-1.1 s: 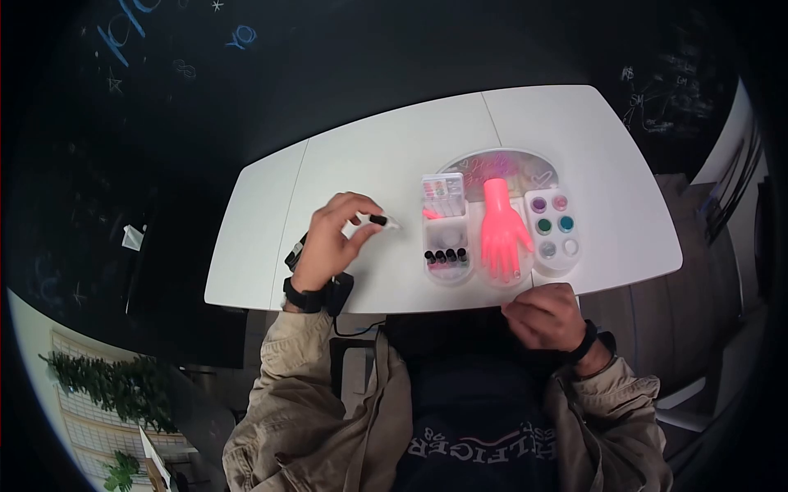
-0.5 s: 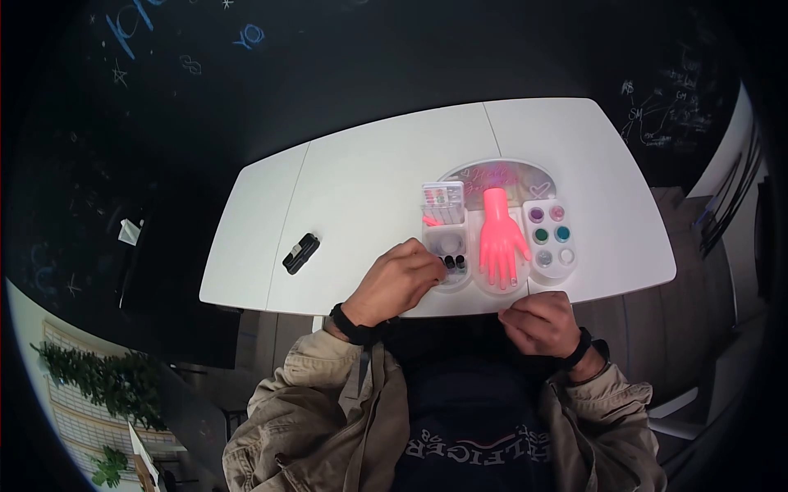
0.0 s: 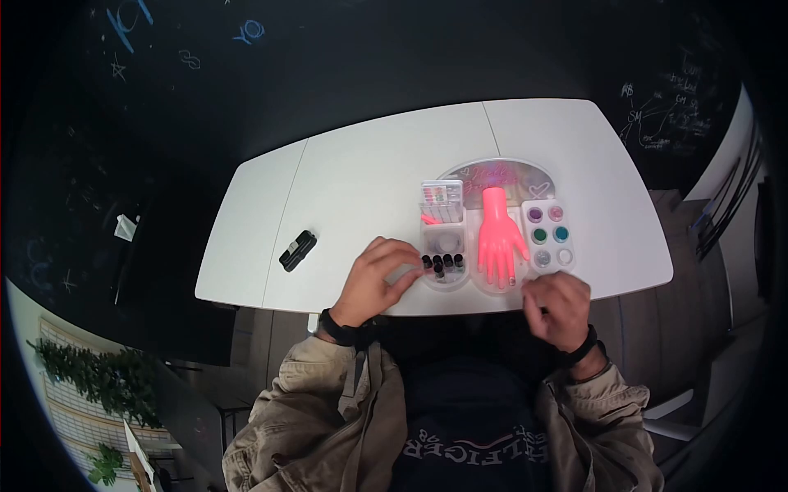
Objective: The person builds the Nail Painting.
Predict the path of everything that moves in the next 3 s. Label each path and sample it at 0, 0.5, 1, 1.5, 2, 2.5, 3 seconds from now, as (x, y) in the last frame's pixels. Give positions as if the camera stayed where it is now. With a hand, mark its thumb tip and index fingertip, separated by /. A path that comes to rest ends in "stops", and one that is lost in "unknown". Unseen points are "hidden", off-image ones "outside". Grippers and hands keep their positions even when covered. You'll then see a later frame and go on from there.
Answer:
left hand: (419, 271)/(420, 261) (411, 280)/(411, 273) (414, 278)/(416, 275) (415, 277)/(418, 274) (418, 270)/(416, 283) (427, 280)/(419, 295) (428, 285)/(420, 298)
right hand: (528, 292)/(528, 283) (548, 261)/(572, 234) (557, 275)/(571, 246) (564, 287)/(572, 256) (568, 292)/(571, 285) (565, 296)/(568, 296) (566, 296)/(569, 298)

